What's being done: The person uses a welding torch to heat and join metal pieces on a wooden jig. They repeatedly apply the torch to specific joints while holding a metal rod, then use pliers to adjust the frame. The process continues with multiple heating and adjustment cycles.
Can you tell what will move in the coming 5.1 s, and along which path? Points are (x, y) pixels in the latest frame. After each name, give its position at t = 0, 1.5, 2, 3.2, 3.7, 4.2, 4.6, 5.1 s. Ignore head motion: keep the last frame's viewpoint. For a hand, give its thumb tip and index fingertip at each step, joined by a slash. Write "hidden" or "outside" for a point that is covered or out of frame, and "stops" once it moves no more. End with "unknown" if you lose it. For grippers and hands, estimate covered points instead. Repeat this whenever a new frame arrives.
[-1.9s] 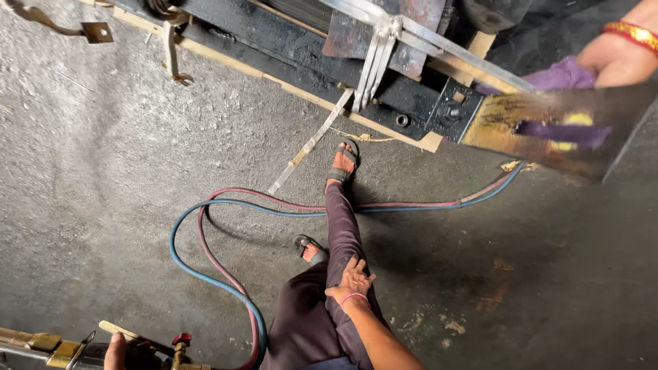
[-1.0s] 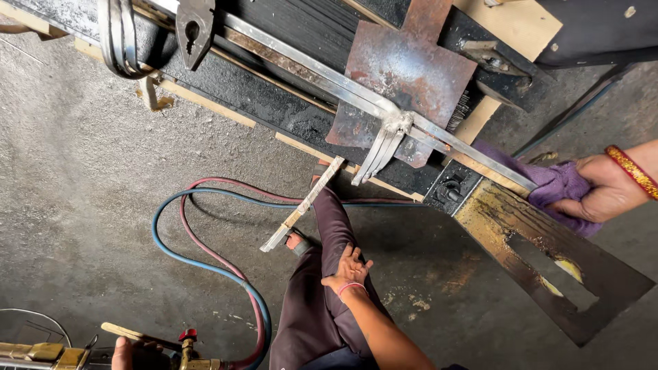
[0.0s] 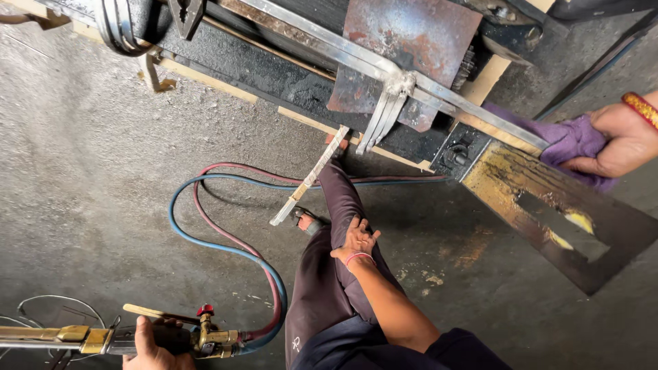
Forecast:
brass gas welding torch: (118, 340) (128, 331) (140, 338) (87, 309) (41, 349) outside outside outside
left hand: (139, 319)/(147, 315) (145, 308)/(163, 303) (157, 320)/(179, 316) (113, 295)/(108, 300) (68, 329)/(66, 331) outside outside outside
right hand: (333, 255)/(358, 219) (340, 250)/(364, 218) (348, 248)/(375, 211) (378, 294)/(394, 275) outside outside outside (226, 323)/(243, 293)

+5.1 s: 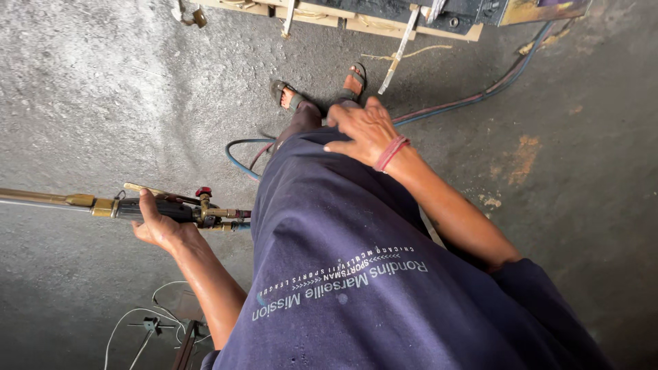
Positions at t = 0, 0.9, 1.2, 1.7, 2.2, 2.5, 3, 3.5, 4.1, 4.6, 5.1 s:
brass gas welding torch: (123, 209) (150, 199) (154, 192) (161, 201) (168, 187) (176, 199) (182, 205) (187, 204) (176, 196) (183, 201) (189, 203)
red-handled pliers: outside outside outside outside (422, 37) (416, 26) (410, 23) (416, 41) (439, 104) (419, 87) outside
left hand: (142, 193)/(138, 202) (170, 182)/(164, 186) (174, 177)/(168, 182) (181, 186)/(174, 191) (187, 172)/(182, 178) (195, 183)/(190, 188) (200, 188)/(195, 193) (204, 187)/(198, 191) (194, 179)/(188, 183) (199, 184)/(195, 188) (203, 186)/(200, 191)
right hand: (327, 149)/(337, 124) outside outside outside (423, 76)/(434, 52) (418, 64)/(429, 33) (414, 60)/(424, 27) (418, 75)/(427, 56) (441, 127)/(450, 124) (427, 115)/(438, 108) (412, 20)/(400, 23)

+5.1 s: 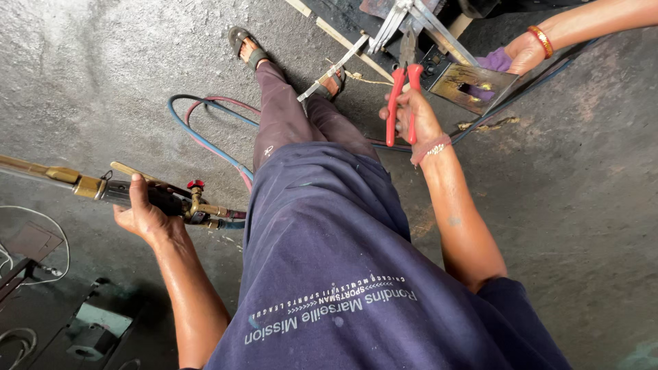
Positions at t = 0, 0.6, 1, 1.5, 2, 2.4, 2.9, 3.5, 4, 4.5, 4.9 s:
brass gas welding torch: (113, 191) (108, 186) (101, 189) (113, 165) (109, 184) (104, 176) (114, 181) (120, 188) (128, 195) stops
red-handled pliers: (406, 82) (386, 119) (389, 114) (383, 109) (418, 96) (434, 104) (468, 84) (411, 93) (391, 93) (391, 95) (399, 91)
left hand: (137, 177)/(132, 181) (132, 171)/(127, 175) (126, 175)/(120, 176) (146, 131)/(144, 144) (135, 168)/(136, 181) (131, 164)/(125, 169) (140, 170)/(130, 172) (148, 176)/(137, 178) (152, 182)/(142, 185) (153, 180)/(146, 186) (159, 181)/(151, 186)
right hand: (400, 97)/(389, 92) (382, 148)/(394, 146) (381, 140)/(387, 142) (371, 140)/(381, 138) (394, 113)/(390, 124) (412, 115)/(411, 114) (433, 100)/(437, 93) (391, 115)/(390, 118) (377, 116)/(378, 124) (378, 117)/(380, 126) (386, 111)/(387, 118)

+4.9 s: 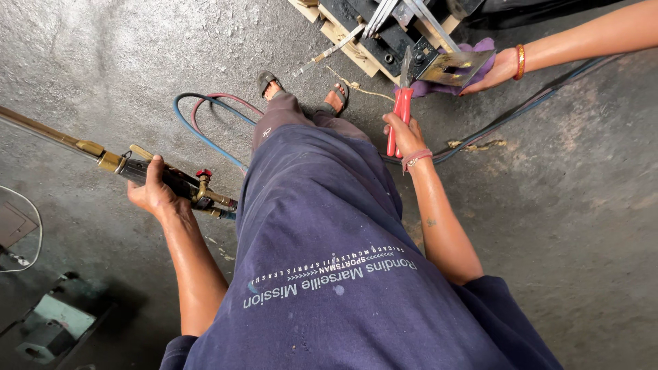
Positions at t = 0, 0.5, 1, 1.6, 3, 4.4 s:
red-handled pliers: (402, 98) (397, 101) (398, 101) (400, 99) (394, 85) (395, 70)
right hand: (388, 114)/(388, 122) (383, 118)/(384, 127) (385, 117)/(385, 125) (387, 116)/(388, 125) (379, 98)/(379, 104) (376, 104)/(387, 101)

